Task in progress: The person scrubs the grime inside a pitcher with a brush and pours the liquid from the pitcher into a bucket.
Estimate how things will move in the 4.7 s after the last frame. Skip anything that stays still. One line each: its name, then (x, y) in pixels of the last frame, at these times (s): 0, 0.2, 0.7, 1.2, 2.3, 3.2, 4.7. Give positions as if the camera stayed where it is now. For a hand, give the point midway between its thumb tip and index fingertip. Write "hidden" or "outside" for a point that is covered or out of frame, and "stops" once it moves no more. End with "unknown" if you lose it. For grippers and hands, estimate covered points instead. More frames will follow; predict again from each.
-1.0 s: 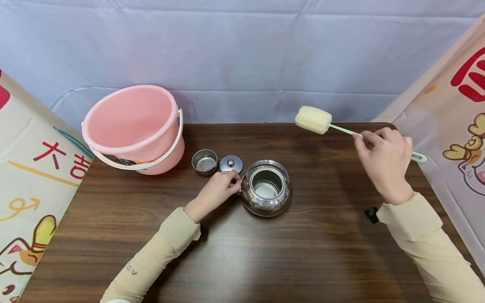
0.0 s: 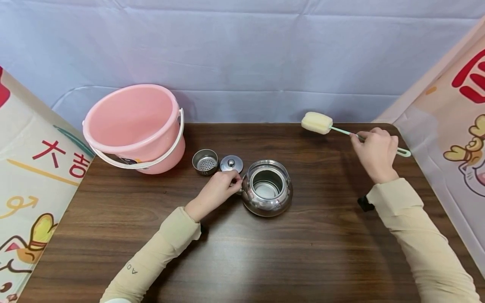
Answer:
right hand: (361, 135) (360, 136) (355, 138) (359, 140) (359, 143) (328, 149) (299, 166)

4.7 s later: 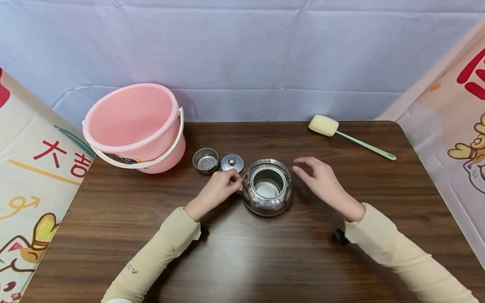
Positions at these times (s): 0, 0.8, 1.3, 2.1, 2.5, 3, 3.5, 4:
stainless steel pitcher: (268, 188) (268, 188) (267, 187) (260, 188) (256, 177) (247, 161) (236, 144) (227, 130)
left hand: (245, 181) (246, 181) (245, 181) (238, 182) (231, 174) (221, 156) (209, 138) (199, 125)
right hand: (300, 164) (294, 172) (293, 173) (287, 174) (283, 161) (275, 145) (265, 128) (259, 114)

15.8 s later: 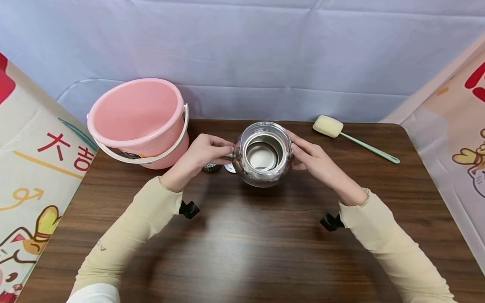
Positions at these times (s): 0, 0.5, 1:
stainless steel pitcher: (263, 155) (268, 167) (270, 174)
left hand: (239, 149) (246, 161) (250, 169)
right hand: (292, 138) (297, 151) (298, 159)

